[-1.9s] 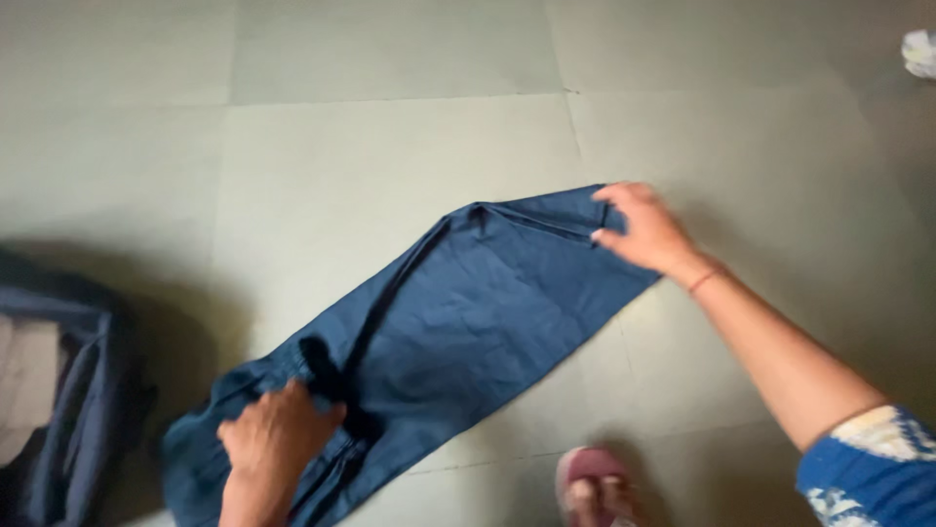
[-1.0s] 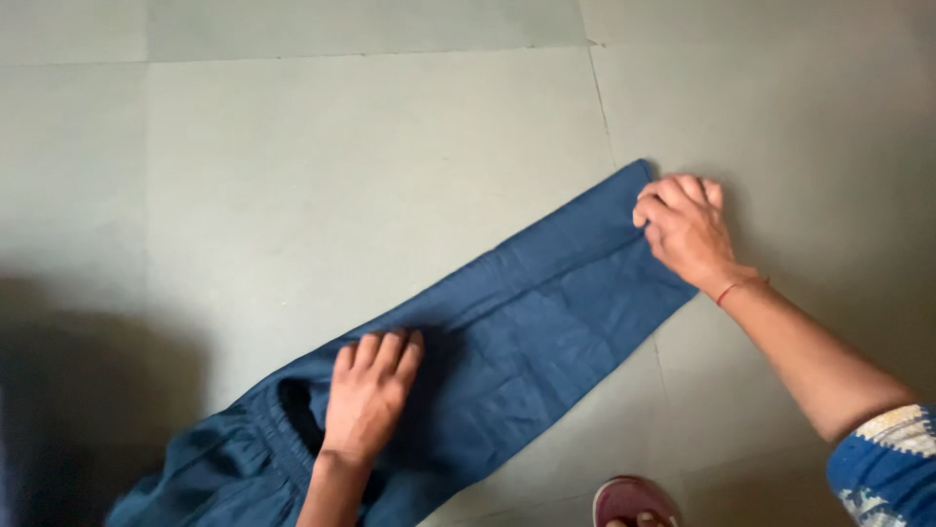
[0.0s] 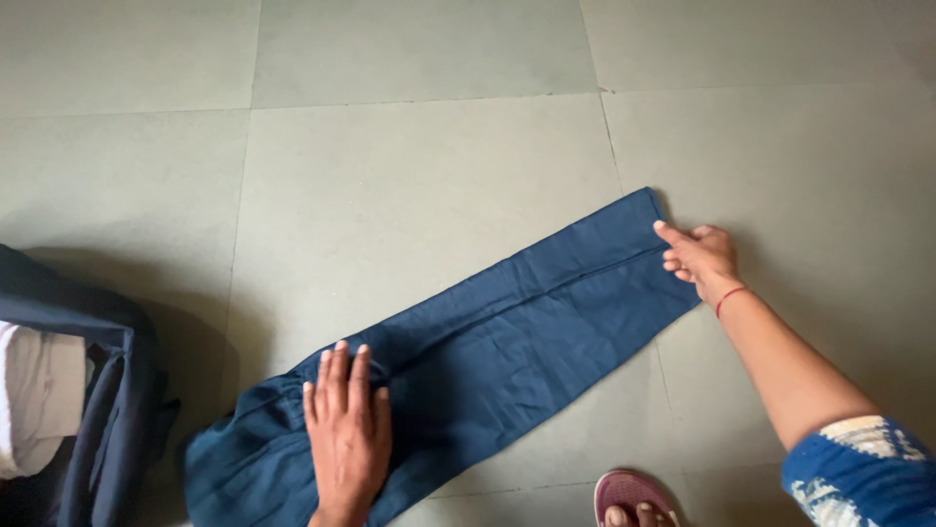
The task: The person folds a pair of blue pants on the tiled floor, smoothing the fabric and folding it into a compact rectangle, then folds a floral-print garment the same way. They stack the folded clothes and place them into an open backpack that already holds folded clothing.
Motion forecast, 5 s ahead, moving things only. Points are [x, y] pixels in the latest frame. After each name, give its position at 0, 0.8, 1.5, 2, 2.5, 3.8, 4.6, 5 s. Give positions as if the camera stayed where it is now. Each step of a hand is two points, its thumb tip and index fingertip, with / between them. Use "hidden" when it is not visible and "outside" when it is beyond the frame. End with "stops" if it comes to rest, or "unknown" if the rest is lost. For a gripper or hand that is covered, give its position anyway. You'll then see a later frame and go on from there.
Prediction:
blue pants: [446, 366] [453, 370] [453, 365] [449, 369] [449, 364] [402, 401] stops
left hand: [380, 392]/[360, 350] [374, 403]/[353, 357] [370, 400]/[369, 386] [366, 401]/[366, 388] [368, 400]/[366, 388] [374, 406]/[362, 368] [377, 413]/[362, 371] [377, 415]/[364, 372]
right hand: [661, 228]/[676, 244] [678, 216]/[696, 202] [524, 307]/[504, 258] [496, 374]/[470, 336] [591, 263]/[592, 251] [505, 347]/[502, 305] [529, 406]/[504, 336] [555, 379]/[532, 358]

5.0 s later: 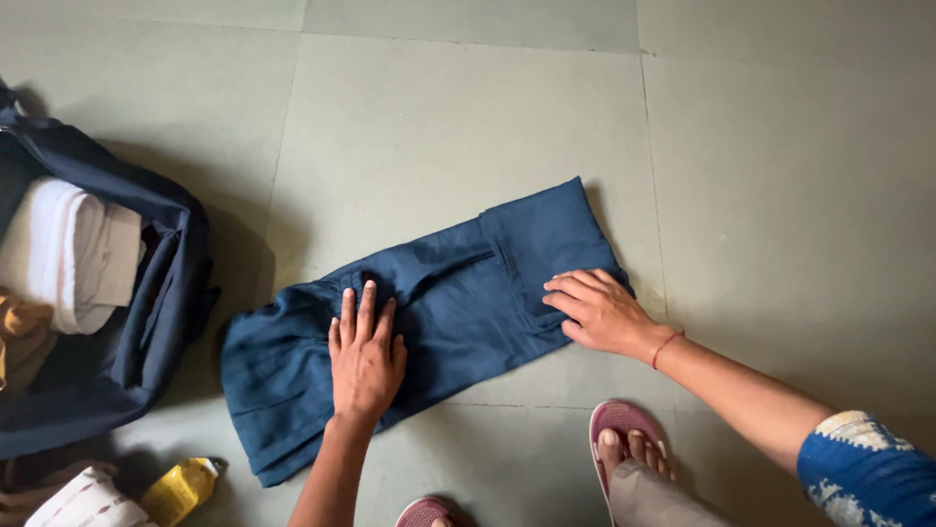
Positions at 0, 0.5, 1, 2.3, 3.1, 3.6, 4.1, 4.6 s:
blue pants: [421, 325] [421, 327] [424, 326] [419, 318] [428, 284] [425, 285] [423, 299] [426, 320]
left hand: [397, 339]/[389, 298] [397, 340]/[389, 300] [399, 342]/[390, 302] [403, 325]/[391, 292] [571, 188]/[555, 177] [559, 178]/[547, 163] [551, 268]/[544, 218] [460, 303]/[438, 252]
right hand: [566, 325]/[547, 303] [580, 329]/[566, 317] [523, 301]/[515, 245] [593, 260]/[593, 237] [637, 278]/[637, 270] [640, 281]/[642, 277] [556, 300]/[569, 237] [584, 267]/[610, 229]

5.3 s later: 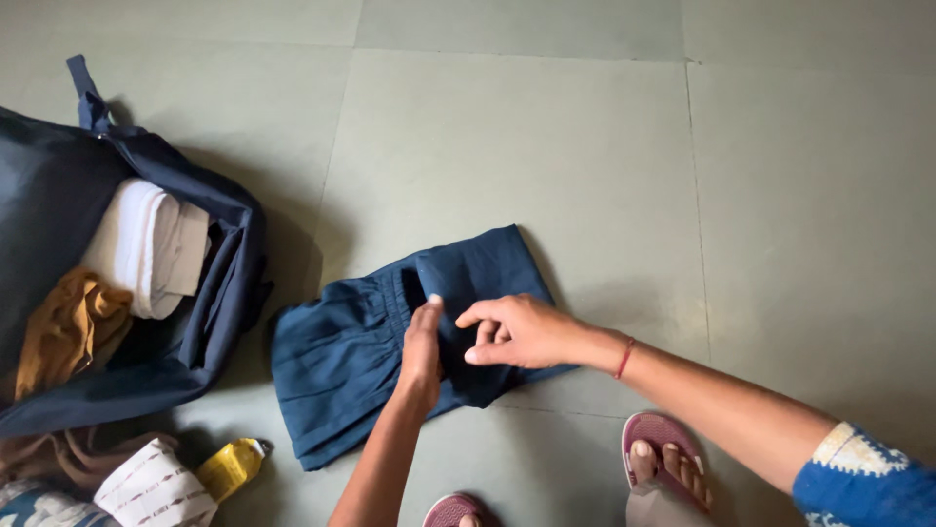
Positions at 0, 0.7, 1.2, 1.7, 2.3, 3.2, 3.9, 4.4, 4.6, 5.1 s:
blue pants: [417, 340] [418, 345] [416, 345] [422, 349] [418, 340] [421, 328] [420, 326] [422, 335] [423, 335] [459, 306]
left hand: [435, 303]/[439, 305] [463, 328]/[466, 313] [480, 374]/[483, 371] [485, 383]/[479, 373] [482, 365]/[475, 392] [442, 329]/[413, 287] [442, 325]/[414, 282] [321, 382]/[268, 376] [321, 381]/[262, 379] [392, 362]/[377, 338]
right hand: [471, 358]/[461, 325] [463, 337]/[445, 298] [454, 360]/[431, 316] [439, 301]/[420, 256] [432, 273]/[420, 249] [451, 346]/[429, 284] [453, 341]/[429, 282] [528, 300]/[564, 228] [528, 321]/[561, 264] [528, 252]/[522, 227]

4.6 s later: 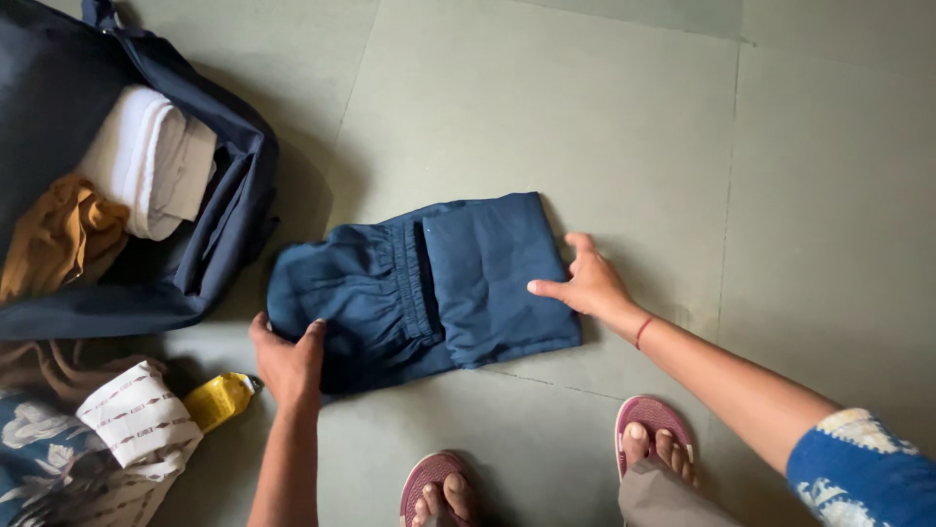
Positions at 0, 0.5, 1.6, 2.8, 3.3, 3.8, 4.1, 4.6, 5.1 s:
blue pants: [427, 290] [470, 263] [497, 254] [453, 289] [502, 249] [501, 263] [507, 258] [506, 264] [507, 266]
left hand: [319, 323]/[261, 314] [394, 312]/[381, 288] [519, 304]/[486, 232] [252, 395]/[239, 384] [432, 368]/[407, 306] [495, 357]/[463, 301] [478, 342]/[443, 288] [396, 308]/[375, 270] [382, 289]/[361, 276]
right hand: [535, 289]/[576, 237] [550, 214]/[546, 189] [535, 290]/[535, 226] [521, 281]/[512, 232] [484, 355]/[451, 311] [497, 308]/[502, 278] [476, 287]/[497, 246] [469, 289]/[471, 258] [445, 262]/[462, 219]

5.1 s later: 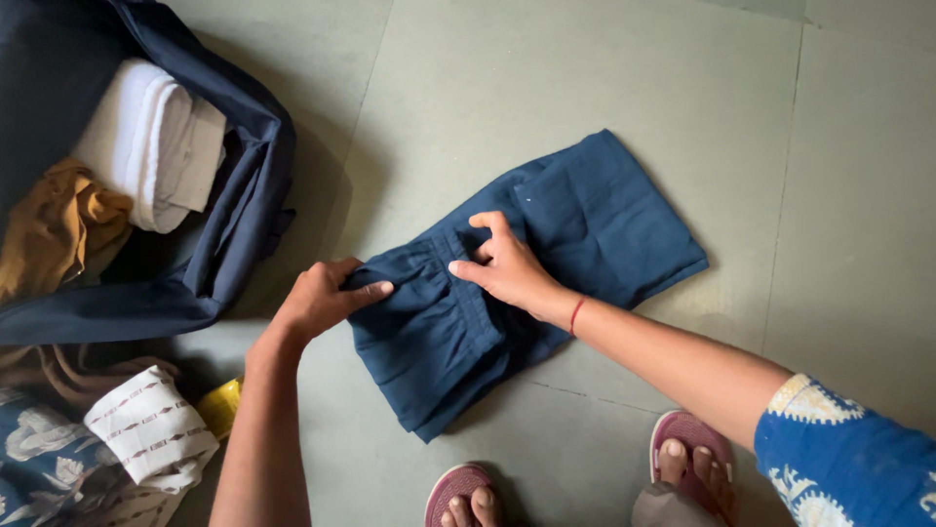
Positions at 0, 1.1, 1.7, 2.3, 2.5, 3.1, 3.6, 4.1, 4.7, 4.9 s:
blue pants: [519, 275] [504, 277] [497, 283] [490, 281] [489, 284] [500, 284] [545, 242] [554, 237] [566, 229] [565, 232]
left hand: [388, 297]/[365, 280] [423, 309]/[393, 261] [375, 332]/[320, 301] [383, 338]/[321, 307] [386, 339]/[325, 309] [380, 343]/[358, 335] [562, 215]/[505, 160] [610, 206]/[606, 178] [584, 218]/[596, 173] [588, 211]/[595, 162]
right hand: [454, 269]/[474, 223] [456, 363]/[425, 301] [598, 225]/[638, 163] [557, 221]/[544, 185] [518, 262]/[492, 236] [499, 305]/[479, 250] [601, 207]/[581, 203] [626, 237]/[620, 211] [568, 261]/[586, 197] [578, 278]/[599, 215]

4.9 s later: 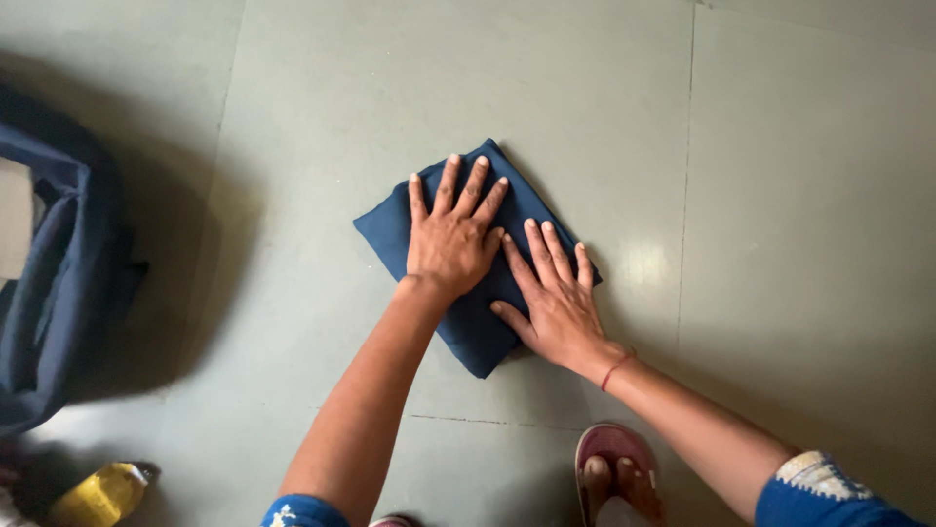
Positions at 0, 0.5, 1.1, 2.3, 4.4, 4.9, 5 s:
blue pants: [475, 256] [478, 251] [481, 251] [443, 254] [244, 295] stops
floral-print garment: outside outside outside outside outside [316, 501] [347, 421]
left hand: [499, 231]/[501, 179] [510, 228]/[505, 171] [511, 225]/[506, 168] [402, 261]/[394, 250] outside [269, 320]/[195, 219] [329, 382]/[246, 288]
right hand: [493, 305]/[508, 237] [500, 304]/[515, 238] [501, 300]/[517, 236] [503, 240]/[502, 213] [438, 256]/[434, 236] [430, 295]/[430, 248] [452, 292]/[432, 245]

